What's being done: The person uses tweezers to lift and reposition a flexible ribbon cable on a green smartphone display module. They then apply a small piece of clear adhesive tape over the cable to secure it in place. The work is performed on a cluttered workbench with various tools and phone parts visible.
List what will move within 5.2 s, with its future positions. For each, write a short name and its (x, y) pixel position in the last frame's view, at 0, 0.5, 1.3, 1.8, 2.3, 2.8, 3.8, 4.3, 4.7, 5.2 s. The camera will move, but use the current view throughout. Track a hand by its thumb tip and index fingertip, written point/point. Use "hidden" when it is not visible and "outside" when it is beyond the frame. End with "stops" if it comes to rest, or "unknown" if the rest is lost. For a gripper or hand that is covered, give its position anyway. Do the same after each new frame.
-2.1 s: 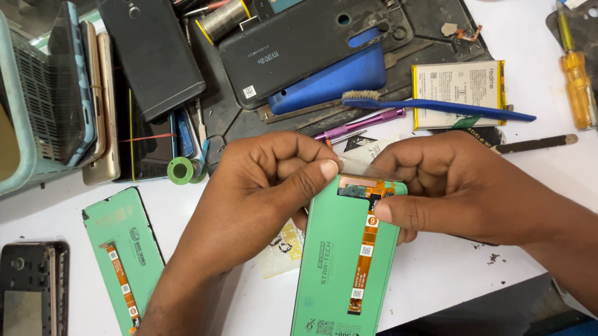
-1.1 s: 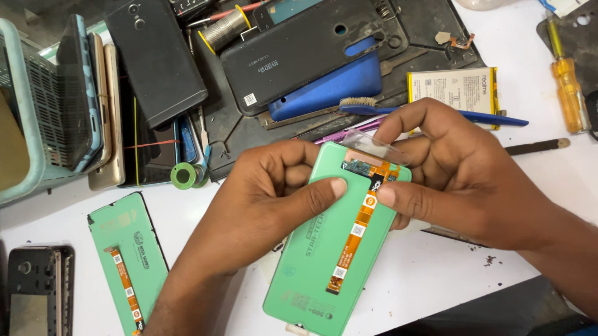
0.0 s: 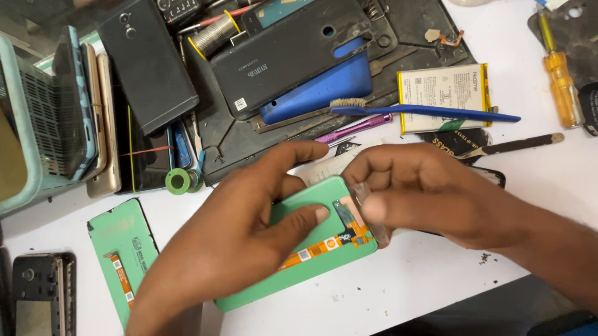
green phone display module with orange ribbon cable: (294, 243) (276, 204) (202, 103) (144, 107) (149, 105) (150, 116) (154, 132) (154, 132) (167, 129) (176, 127)
small strip of clear tape: (370, 213) (387, 197) (319, 183) (299, 164) (297, 166) (301, 174) (318, 165) (305, 175) (312, 175) (313, 177)
left hand: (325, 215)/(328, 155) (262, 168)/(209, 112) (258, 158)/(265, 158) (216, 160)/(222, 152) (220, 158)/(227, 148) (222, 171)/(231, 162) (206, 185)/(224, 172) (210, 177)/(227, 165) (223, 174)/(236, 165) (229, 171)/(242, 165)
right hand: (374, 205)/(351, 204) (355, 201)/(348, 194) (314, 150)/(295, 135) (325, 156)/(307, 158) (334, 138)/(309, 164) (319, 171)/(310, 183) (333, 163)/(317, 168) (316, 178)/(307, 189) (312, 182)/(303, 191) (312, 180)/(301, 191)

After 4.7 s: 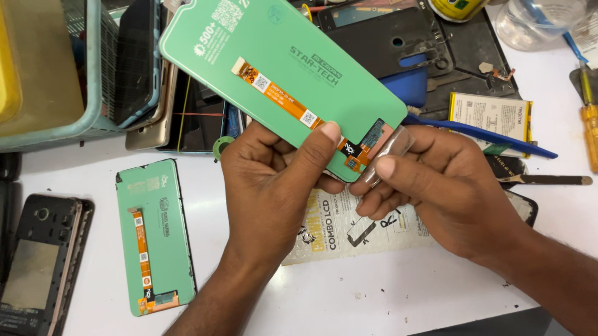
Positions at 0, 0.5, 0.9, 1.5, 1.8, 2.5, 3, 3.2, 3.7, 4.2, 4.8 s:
green phone display module with orange ribbon cable: (283, 77) (289, 78) (303, 84) (306, 89) (290, 83) (302, 89) (358, 139) (368, 146) (377, 149) (372, 150) (361, 151)
small strip of clear tape: (388, 157) (389, 158) (392, 159) (395, 159) (393, 158) (440, 102) (487, 74) (493, 77) (502, 76) (439, 121) (416, 140)
left hand: (325, 130)/(330, 128) (329, 129)/(333, 130) (330, 128)/(335, 134) (325, 125)/(333, 128) (308, 117)/(321, 118) (326, 128)/(331, 128) (375, 183)/(375, 180) (383, 188)/(378, 189) (388, 187)/(380, 186) (378, 192)/(331, 160) (400, 156)/(397, 168)
right hand: (389, 162)/(372, 171) (390, 160)/(372, 170) (393, 164)/(374, 170) (399, 164)/(377, 175) (397, 163)/(383, 167) (451, 101)/(439, 105) (486, 78)/(478, 87) (494, 77)/(483, 88) (503, 78)/(493, 85) (444, 116)/(437, 124) (440, 125)/(412, 147)

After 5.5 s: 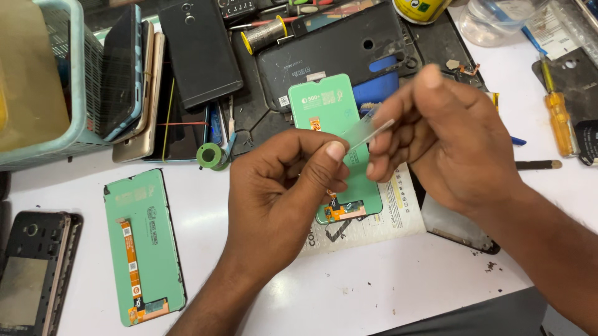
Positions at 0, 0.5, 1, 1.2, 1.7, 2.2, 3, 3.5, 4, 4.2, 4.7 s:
small strip of clear tape: (367, 131) (371, 126) (395, 110) (363, 147) (371, 141) (373, 115) (361, 169) (354, 170) (348, 157) (351, 163) (348, 169)
left hand: (337, 153)/(346, 154) (331, 153)/(333, 121) (287, 121)/(292, 115) (344, 162)/(342, 139) (332, 157)/(338, 149) (281, 128)/(297, 130) (343, 177)/(344, 180) (342, 169)/(343, 166) (341, 163)/(339, 170) (342, 169)/(340, 174) (342, 172)/(342, 174)
right hand: (436, 73)/(385, 121) (400, 110)/(387, 120) (427, 105)/(418, 117) (394, 134)/(386, 149) (419, 109)/(389, 118) (403, 113)/(394, 118) (376, 147)/(358, 164) (368, 148)/(362, 150) (386, 135)/(360, 150) (373, 145)/(362, 152) (365, 151)/(358, 159)

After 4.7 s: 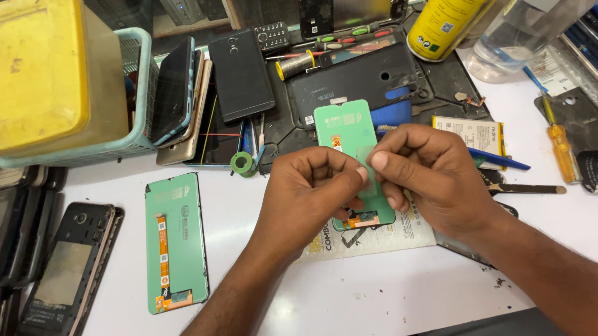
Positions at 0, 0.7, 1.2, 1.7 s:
small strip of clear tape: (368, 172) (369, 175) (360, 169) (342, 157)
left hand: (364, 172)/(362, 176) (359, 182)/(357, 185) (350, 168)/(352, 173) (333, 156)/(336, 159)
right hand: (383, 157)/(376, 165) (384, 165)/(376, 167) (398, 155)/(374, 163) (405, 153)/(384, 160)

